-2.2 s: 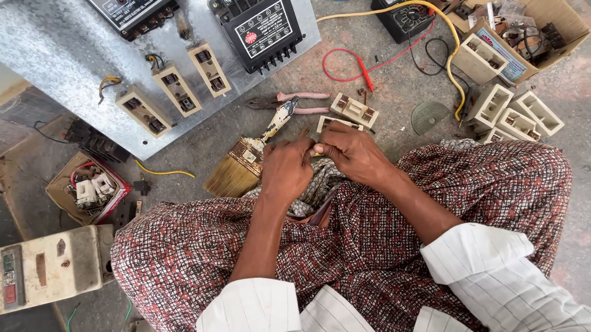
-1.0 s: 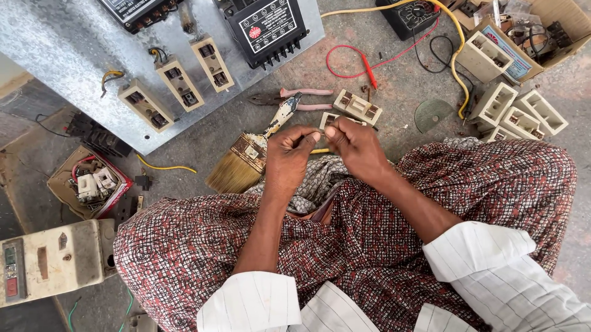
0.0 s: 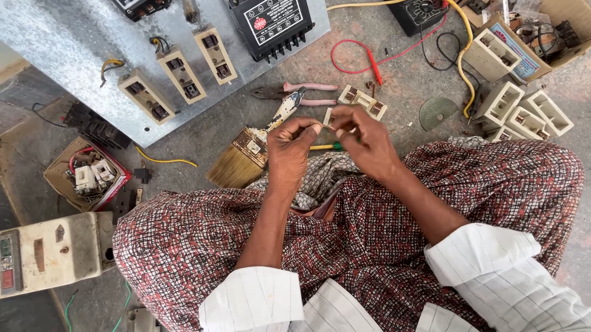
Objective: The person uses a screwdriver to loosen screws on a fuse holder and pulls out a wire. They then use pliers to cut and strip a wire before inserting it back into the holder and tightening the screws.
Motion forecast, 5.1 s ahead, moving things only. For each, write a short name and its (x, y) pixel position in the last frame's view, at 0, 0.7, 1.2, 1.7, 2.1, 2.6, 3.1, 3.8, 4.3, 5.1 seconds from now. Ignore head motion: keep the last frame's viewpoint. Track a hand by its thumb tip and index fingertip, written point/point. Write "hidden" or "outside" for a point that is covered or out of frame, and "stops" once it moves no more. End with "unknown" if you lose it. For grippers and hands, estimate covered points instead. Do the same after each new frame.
right hand: (339, 132)/(331, 123) (337, 128)/(341, 119) (343, 127)/(334, 137) (334, 125)/(333, 140) (333, 128)/(334, 131) (336, 134)/(335, 117) (346, 119)/(340, 128) (341, 133)/(339, 114) (343, 118)/(340, 133) (333, 137)/(338, 117)

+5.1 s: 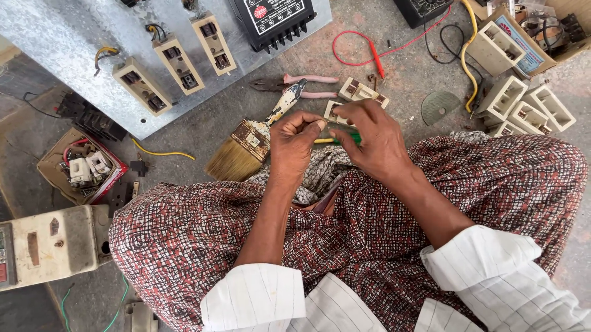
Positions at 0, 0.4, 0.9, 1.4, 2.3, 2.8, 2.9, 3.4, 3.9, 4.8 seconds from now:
left hand: (324, 124)/(325, 121) (321, 130)/(325, 130) (321, 139)/(326, 138) (314, 140)/(322, 138) (316, 147)/(323, 142) (326, 150)/(329, 132) (315, 140)/(324, 130) (306, 140)/(314, 126) (322, 152)/(328, 139) (289, 134)/(299, 126)
right hand: (335, 132)/(341, 111) (352, 114)/(351, 129) (357, 104)/(351, 117) (349, 115)/(342, 107) (342, 119)/(341, 90) (340, 123)/(334, 102) (341, 122)/(335, 98) (354, 111)/(342, 102) (354, 103)/(349, 84) (346, 111)/(347, 100)

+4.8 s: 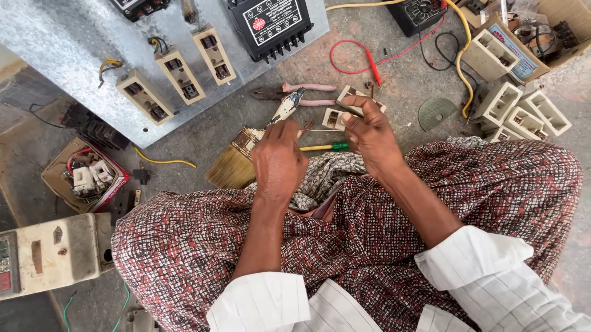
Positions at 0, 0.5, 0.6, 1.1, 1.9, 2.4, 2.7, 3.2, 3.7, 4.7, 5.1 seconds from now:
thin bare fuse wire: (321, 130) (330, 140) (330, 140) (323, 134) (318, 133) (324, 132) (320, 136) (320, 133) (319, 134) (322, 136) (325, 134)
left hand: (287, 139)/(296, 131) (314, 148)/(322, 135) (313, 149)/(324, 141) (316, 142)/(323, 141) (312, 137)/(317, 143) (311, 135)/(315, 137) (316, 140)/(318, 145) (315, 136)/(319, 137) (314, 137)/(318, 138) (317, 141)/(324, 142) (317, 140)/(323, 134)
right hand: (343, 115)/(343, 105) (330, 125)/(328, 108) (333, 124)/(327, 112) (333, 122)/(319, 131) (332, 136)/(336, 115) (338, 129)/(328, 132) (331, 137)/(332, 130) (334, 135)/(337, 113) (330, 138)/(338, 120) (332, 137)/(333, 131) (340, 124)/(338, 121)

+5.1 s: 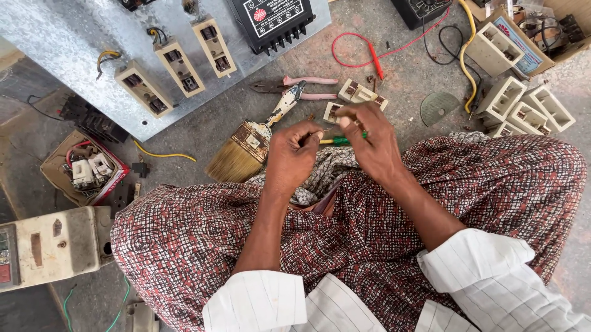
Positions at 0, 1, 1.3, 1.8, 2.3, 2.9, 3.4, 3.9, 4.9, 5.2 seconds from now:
thin bare fuse wire: (327, 130) (327, 132) (328, 128) (324, 127) (320, 128) (321, 136) (325, 128) (325, 127) (330, 117) (320, 122)
left hand: (318, 137)/(325, 131) (322, 139)/(327, 137) (314, 137)/(322, 132) (315, 133)/(319, 133) (313, 131)/(317, 133) (319, 133)/(321, 138) (313, 133)/(318, 132) (307, 135)/(309, 136) (312, 126)/(304, 109) (318, 131)/(321, 131)
right hand: (342, 120)/(341, 117) (334, 125)/(336, 129) (348, 116)/(343, 128) (337, 123)/(332, 137) (332, 132)/(334, 123) (330, 130)/(334, 127) (346, 114)/(339, 128) (346, 114)/(348, 127) (347, 111)/(348, 121) (345, 113)/(344, 115)

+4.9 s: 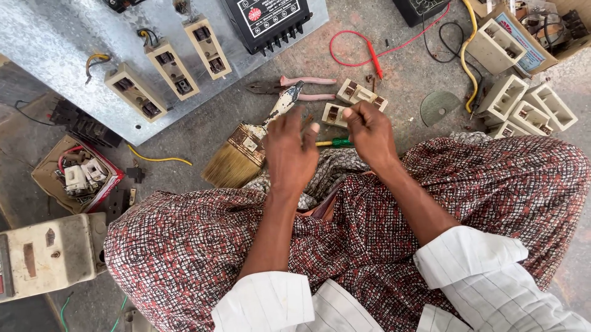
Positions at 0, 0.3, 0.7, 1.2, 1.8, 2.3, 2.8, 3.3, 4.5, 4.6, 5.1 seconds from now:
thin bare fuse wire: (328, 118) (318, 123) (303, 115) (301, 116) (298, 117) (297, 114) (314, 114) hidden (316, 110) (316, 107) (309, 124)
white ceramic fuse holder: (345, 116) (345, 116) (347, 115) (307, 137) (300, 157) (306, 164) (289, 151) (299, 129) (297, 139) stops
left hand: (309, 128)/(301, 110) (316, 132)/(320, 132) (299, 127)/(304, 130) (281, 117)/(285, 119) (281, 114)/(287, 118) (298, 117)/(305, 115) (260, 112)/(277, 117) (268, 120)/(291, 105) (302, 131)/(299, 109) stops
right hand: (346, 112)/(347, 122) (343, 114)/(343, 116) (343, 129)/(342, 99) (305, 151)/(311, 127) (305, 114)/(301, 116) (303, 109)/(300, 112) (326, 106)/(321, 108) (322, 99)/(319, 104) (323, 109)/(325, 104) (324, 107)/(325, 100) (320, 127)/(310, 114)

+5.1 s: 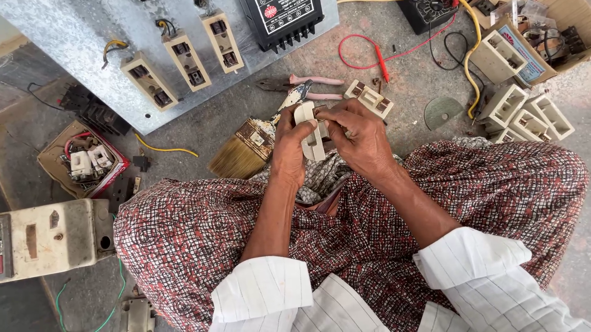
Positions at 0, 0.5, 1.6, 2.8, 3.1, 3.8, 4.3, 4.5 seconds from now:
left hand: (313, 124)/(308, 104) (318, 125)/(309, 105) (318, 125)/(310, 104) (322, 126)/(312, 105) (325, 126)/(314, 107) (325, 127)/(314, 108) (324, 132)/(320, 111) (325, 135)/(322, 115)
right hand: (330, 123)/(321, 110) (325, 125)/(326, 90) (331, 123)/(325, 105) (330, 127)/(330, 107) (330, 127)/(326, 105) (334, 130)/(327, 109) (334, 128)/(331, 115) (334, 129)/(332, 119)

